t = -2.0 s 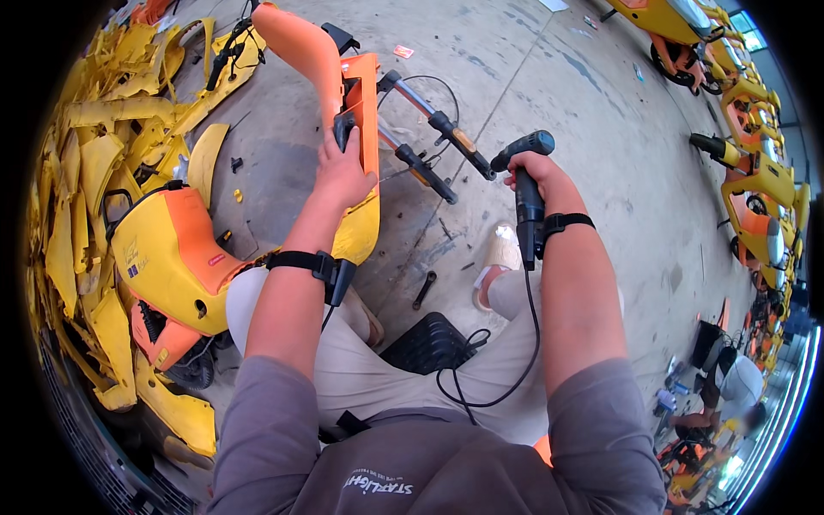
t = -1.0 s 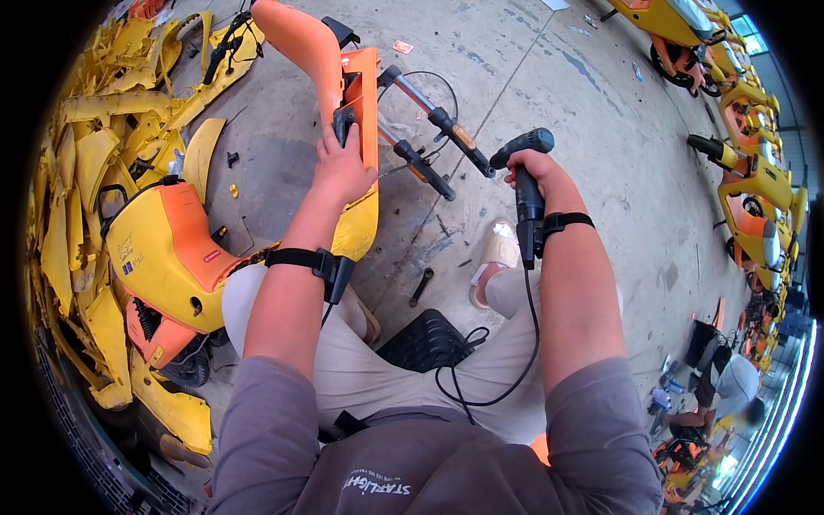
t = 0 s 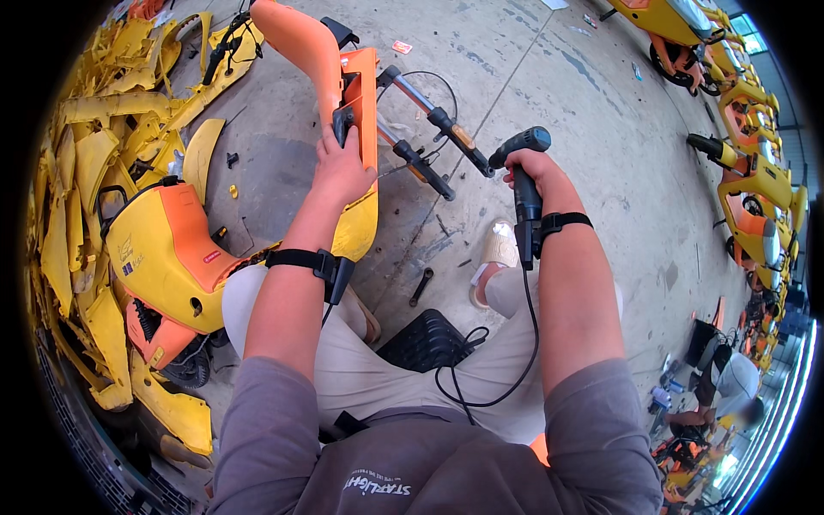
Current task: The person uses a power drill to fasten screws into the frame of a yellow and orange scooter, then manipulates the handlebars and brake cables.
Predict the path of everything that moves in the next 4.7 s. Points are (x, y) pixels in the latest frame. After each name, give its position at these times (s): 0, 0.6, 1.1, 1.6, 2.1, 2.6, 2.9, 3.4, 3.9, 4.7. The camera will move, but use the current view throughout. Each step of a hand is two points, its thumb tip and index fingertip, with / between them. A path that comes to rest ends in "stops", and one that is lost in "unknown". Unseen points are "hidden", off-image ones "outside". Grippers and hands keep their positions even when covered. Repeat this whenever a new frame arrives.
blue and black cordless drill: (524, 153) (525, 153) (523, 153) (505, 125) (504, 125) (498, 124) (499, 130) (493, 119) (532, 163) (581, 153)
right hand: (506, 162)/(506, 167) (506, 162)/(507, 167) (505, 162)/(505, 165) (487, 125)/(489, 130) (486, 126)/(487, 129) (480, 126)/(482, 132) (482, 131)/(482, 134) (475, 128)/(475, 131) (523, 146)/(521, 148) (593, 134)/(586, 136)

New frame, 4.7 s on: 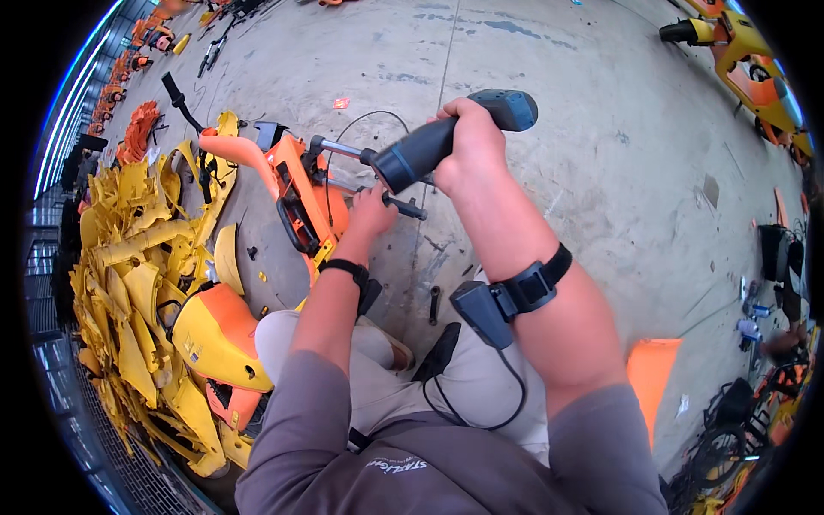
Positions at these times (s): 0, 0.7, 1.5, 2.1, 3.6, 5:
blue and black cordless drill: (453, 133) (516, 125) (480, 121) (464, 117) (372, 171) (363, 181)
left hand: (392, 209)/(382, 182) (390, 186)/(384, 160) (434, 156)/(436, 142) (418, 200)/(419, 191) (368, 215)/(378, 197) (356, 200)/(366, 190)
right hand: (451, 107)/(452, 113) (522, 99)/(519, 106) (482, 91)/(474, 103) (466, 91)/(463, 101) (354, 194)/(365, 184) (364, 216)/(366, 215)

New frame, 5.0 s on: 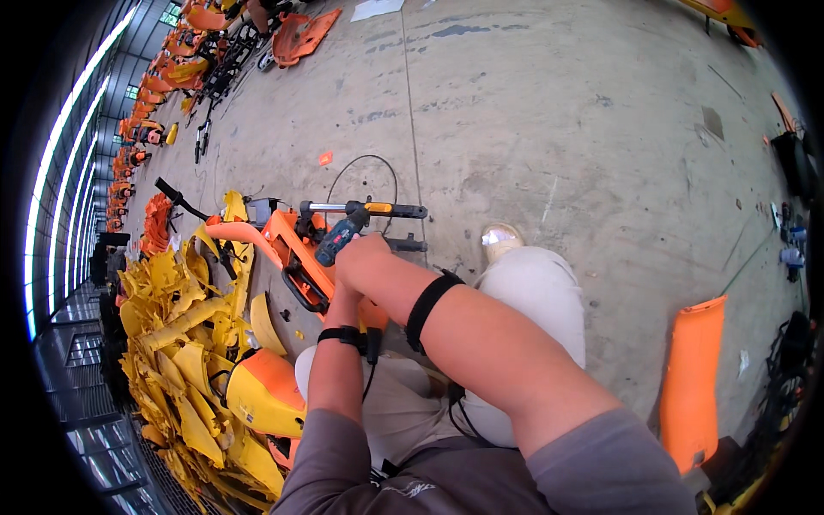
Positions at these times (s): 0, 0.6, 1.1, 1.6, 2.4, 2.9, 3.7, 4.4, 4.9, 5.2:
right hand: (351, 269)/(355, 266) (356, 277)/(353, 271) (358, 288)/(354, 276) (355, 290)/(351, 280) (358, 281)/(355, 274) (348, 279)/(350, 275) (352, 280)/(352, 276) (357, 284)/(353, 275) (357, 281)/(354, 273) (352, 277)/(353, 274)

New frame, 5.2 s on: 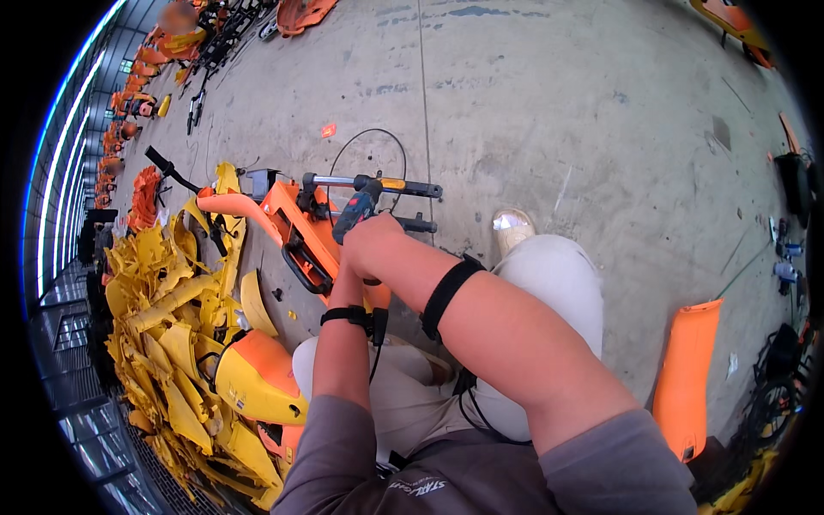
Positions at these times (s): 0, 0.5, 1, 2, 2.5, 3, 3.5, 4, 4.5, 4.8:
blue and black cordless drill: (357, 214) (362, 212) (339, 216) (292, 273) (290, 273) (288, 266) (288, 262) (303, 255) (294, 257) (305, 255)
left hand: (358, 244)/(365, 235) (363, 246)/(370, 239) (357, 232)/(362, 227) (286, 255)/(291, 254) (287, 254)/(294, 252) (285, 249)/(293, 248) (289, 246)/(297, 243) (310, 247)/(318, 244) (305, 250)/(312, 246) (316, 250)/(323, 247)
right hand: (364, 258)/(363, 254) (371, 259)/(369, 253) (362, 259)/(359, 250) (438, 190)/(443, 179) (396, 174)/(403, 167) (393, 172)/(398, 171) (438, 163)/(446, 167) (401, 206)/(411, 179) (369, 226)/(366, 204) (363, 208)/(371, 201)

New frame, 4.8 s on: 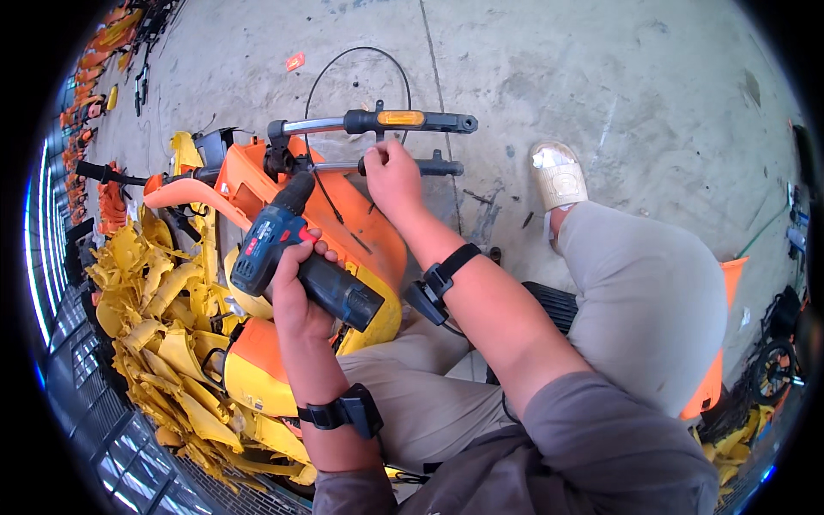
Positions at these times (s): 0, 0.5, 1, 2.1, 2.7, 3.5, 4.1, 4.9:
blue and black cordless drill: (291, 254) (258, 230) (291, 210) (293, 212) (344, 207) (357, 200) stops
left hand: (304, 244)/(313, 234) (283, 225)/(268, 212) (316, 228)/(291, 215) (325, 226)/(305, 222) (370, 213)/(376, 212) (383, 204)/(389, 204) stops
right hand: (359, 160)/(366, 147) (280, 282)/(263, 220) (395, 111)/(399, 105) (387, 124)/(390, 119) (345, 154)/(336, 192) (352, 146)/(333, 177) stops

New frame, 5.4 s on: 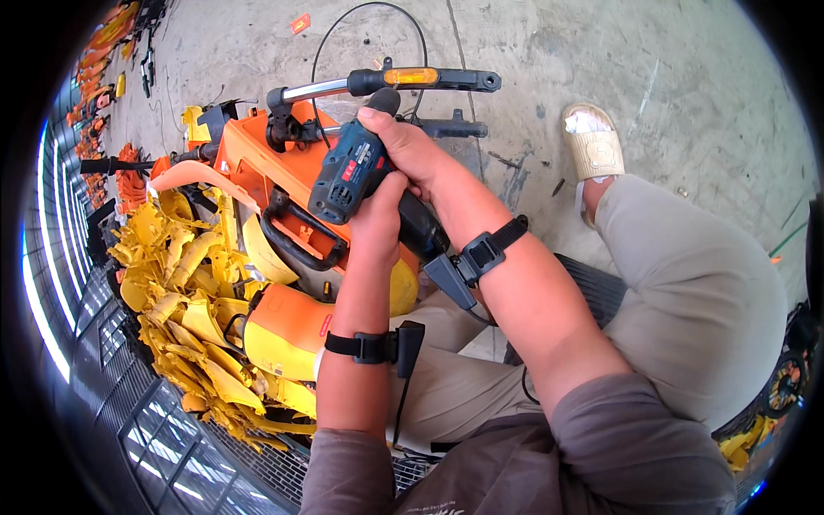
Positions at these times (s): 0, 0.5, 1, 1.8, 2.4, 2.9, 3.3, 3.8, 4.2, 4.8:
blue and black cordless drill: (367, 170) (366, 168) (366, 168) (364, 168) (248, 246) (262, 264) (233, 257) (225, 269) (215, 286) (210, 297)
amber fork reflector: (411, 77) (411, 77) (411, 77) (411, 77) (411, 73) (404, 74) (412, 62) (416, 62) stops
left hand: (402, 174)/(407, 172) (402, 173)/(407, 170) (401, 172)/(406, 170) (401, 171)/(404, 168) (238, 226)/(254, 207) (230, 248)/(244, 232) (201, 255)/(211, 236) (215, 287)/(222, 272) (224, 303)/(230, 285) (226, 309)/(231, 290)
right hand: (362, 109)/(345, 146) (360, 109)/(340, 142) (364, 106)/(344, 145) (361, 102)/(337, 139) (432, 65)/(429, 55) (423, 91)/(407, 58) (422, 58)/(426, 53) (421, 50)/(428, 47) (409, 46)/(413, 40) (419, 44)/(422, 42)

